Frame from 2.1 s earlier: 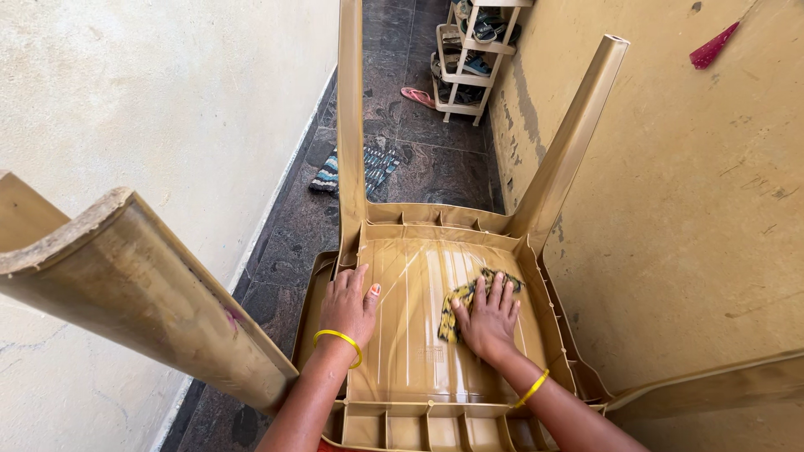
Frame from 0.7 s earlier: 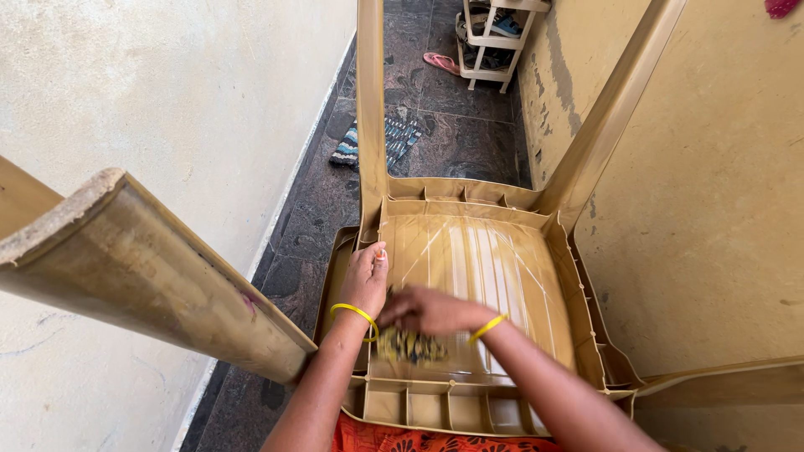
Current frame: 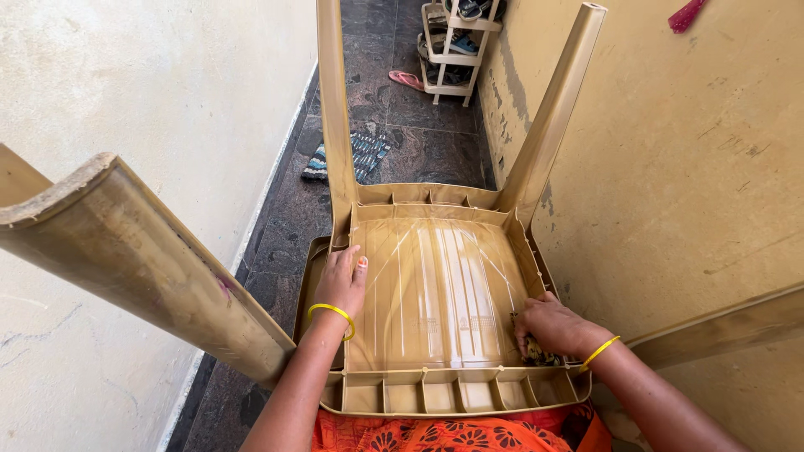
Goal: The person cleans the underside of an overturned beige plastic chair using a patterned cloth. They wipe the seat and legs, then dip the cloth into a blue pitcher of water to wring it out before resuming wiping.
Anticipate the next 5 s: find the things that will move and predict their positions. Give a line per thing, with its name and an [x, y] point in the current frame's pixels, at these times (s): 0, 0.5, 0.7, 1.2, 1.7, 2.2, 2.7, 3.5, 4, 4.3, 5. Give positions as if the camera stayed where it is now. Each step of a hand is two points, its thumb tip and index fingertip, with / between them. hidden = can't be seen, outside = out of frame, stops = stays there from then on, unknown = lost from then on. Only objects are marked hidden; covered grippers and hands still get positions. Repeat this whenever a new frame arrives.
yellow and black patterned cloth: [535, 347] [403, 234] [395, 236] [389, 216] [493, 219] [522, 305] [499, 303] [461, 345] [500, 288] [472, 257] [452, 240]
left hand: [364, 261]/[355, 247] [398, 309]/[394, 278] [392, 319]/[395, 282] [389, 322]/[397, 283] [390, 323]/[398, 285] [391, 323]/[399, 281] [391, 298]/[391, 264] [381, 272]/[376, 245] [385, 293]/[383, 263] [394, 299]/[394, 273] [422, 286]/[415, 254]
right hand: [538, 344]/[523, 357] [480, 229]/[471, 231] [429, 257]/[418, 238] [400, 252]/[396, 238] [489, 243]/[492, 235] [525, 334]/[514, 309] [489, 299]/[498, 282] [486, 354]/[463, 361] [509, 269]/[495, 271] [505, 246]/[491, 238] [464, 256]/[460, 241]

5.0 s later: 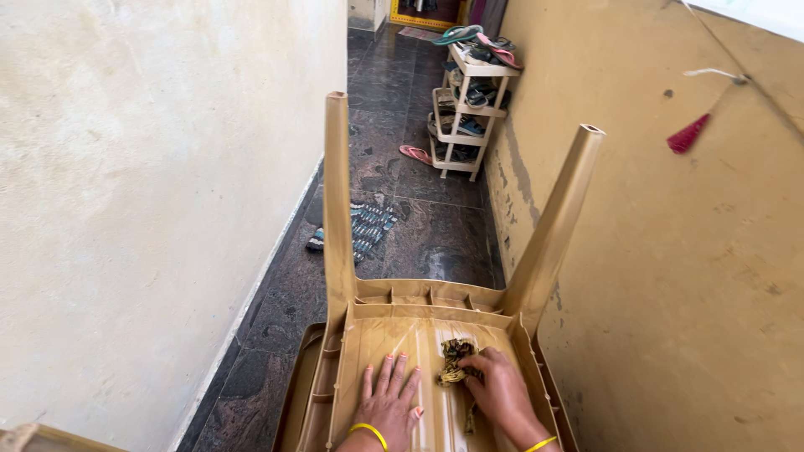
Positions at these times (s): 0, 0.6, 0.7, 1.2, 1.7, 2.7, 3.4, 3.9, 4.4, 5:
yellow and black patterned cloth: [456, 360] [357, 293] [357, 293] [414, 278] [403, 292] [472, 302] [476, 296] [482, 294] [474, 340] [489, 302]
right hand: [468, 380]/[464, 360] [356, 295]/[355, 287] [356, 293]/[358, 286] [406, 266]/[412, 267] [400, 282]/[397, 280] [470, 306]/[478, 305] [471, 302]/[489, 300] [481, 300]/[491, 304] [490, 319]/[499, 318] [501, 306]/[499, 305]

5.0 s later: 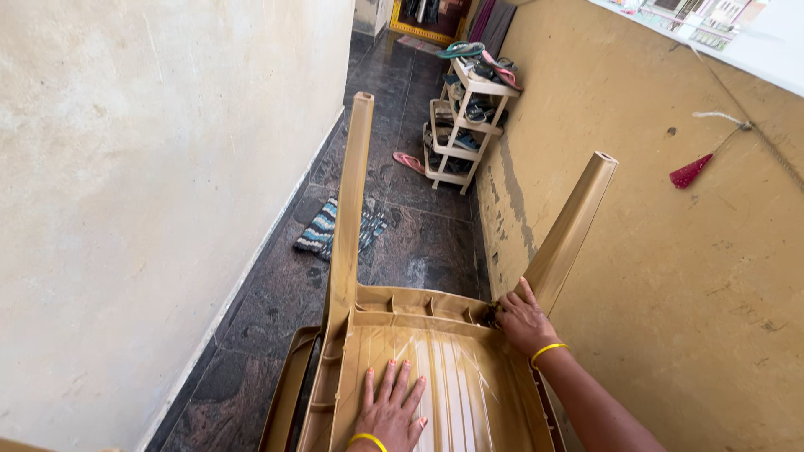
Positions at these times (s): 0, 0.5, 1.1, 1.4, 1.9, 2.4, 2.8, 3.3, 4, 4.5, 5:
yellow and black patterned cloth: [495, 314] [611, 150] [546, 285] [523, 325] [523, 344] [532, 359] [560, 436] [535, 379] [557, 432] [553, 444] outside
right hand: [506, 318]/[503, 316] [617, 177]/[620, 140] [566, 324]/[546, 280] [545, 372]/[521, 328] [545, 376]/[523, 355] [553, 389]/[530, 359] [594, 445]/[557, 431] [551, 421]/[529, 382] [571, 448]/[559, 416] outside/[551, 443] outside

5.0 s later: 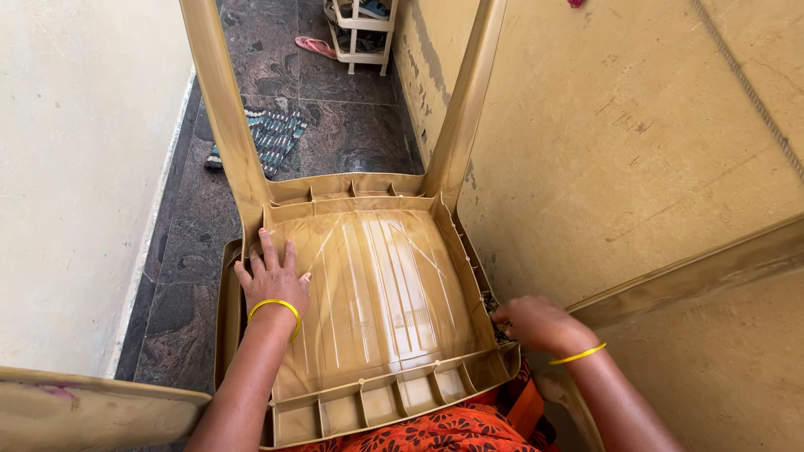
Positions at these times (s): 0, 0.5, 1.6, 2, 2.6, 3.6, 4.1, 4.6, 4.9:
yellow and black patterned cloth: [499, 321] [506, 324] [427, 218] [471, 330] [387, 319] [412, 224] [311, 218] [273, 241] [272, 312]
left hand: [307, 275]/[287, 239] [305, 276]/[289, 242] [308, 274]/[288, 250] [309, 275]/[287, 251] [306, 262]/[290, 242] [430, 241]/[428, 225] [317, 242]/[311, 220] [272, 268]/[269, 261] [268, 358]/[267, 353]
right hand: [510, 333]/[494, 320] [511, 321]/[509, 313] [432, 229]/[425, 228] [459, 344]/[459, 346] [424, 266]/[413, 253] [438, 257]/[440, 246] [436, 255]/[434, 253] [430, 265]/[433, 257] [427, 270]/[431, 254]

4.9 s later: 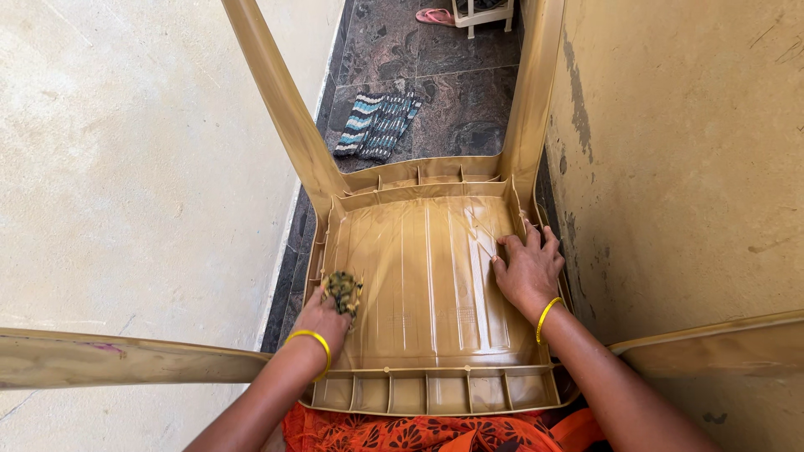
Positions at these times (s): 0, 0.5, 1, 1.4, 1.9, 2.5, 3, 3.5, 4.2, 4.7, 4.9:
yellow and black patterned cloth: [342, 293] [311, 272] [332, 212] [324, 235] [320, 257] [317, 274] [342, 228] [410, 209] [440, 274] [398, 349] [488, 350]
left hand: [337, 332]/[340, 327] [294, 267]/[297, 259] [325, 222]/[327, 219] [316, 234]/[313, 227] [318, 271]/[323, 254] [321, 285]/[318, 271] [331, 233]/[321, 210] [438, 237]/[431, 216] [426, 321]/[450, 294] [398, 325]/[394, 324] [482, 342]/[487, 334]
right hand: [495, 262]/[503, 243] [497, 265]/[503, 244] [496, 266]/[502, 244] [497, 267]/[503, 245] [497, 264]/[503, 242] [498, 265]/[504, 242] [500, 267]/[506, 245] [508, 245]/[523, 220] [517, 237]/[518, 223] [507, 242]/[505, 232] [508, 242]/[504, 232]

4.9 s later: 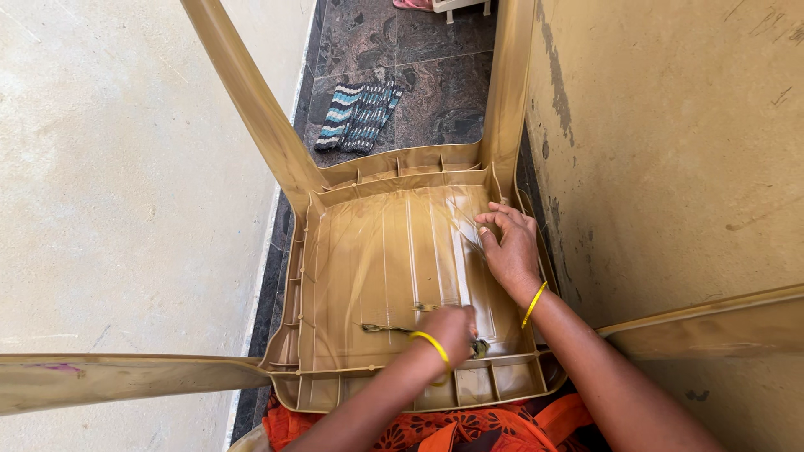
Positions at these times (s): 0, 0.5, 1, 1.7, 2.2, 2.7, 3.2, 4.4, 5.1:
yellow and black patterned cloth: [467, 342] [425, 292] [424, 254] [336, 343] [389, 230] [378, 213] [342, 157] [283, 197] [338, 174]
left hand: [462, 334]/[467, 326] [386, 280]/[388, 266] [315, 264]/[304, 236] [325, 245]/[323, 233] [316, 241]/[319, 230] [326, 242]/[325, 236] [338, 246]/[339, 250] [323, 242]/[322, 239] [333, 244]/[327, 237]
right hand: [483, 232]/[479, 222] [491, 220]/[485, 210] [440, 293]/[424, 276] [363, 350]/[356, 354] [409, 213]/[409, 208] [377, 191]/[371, 187] [334, 142]/[329, 137] [308, 216]/[303, 217] [340, 159]/[335, 158]

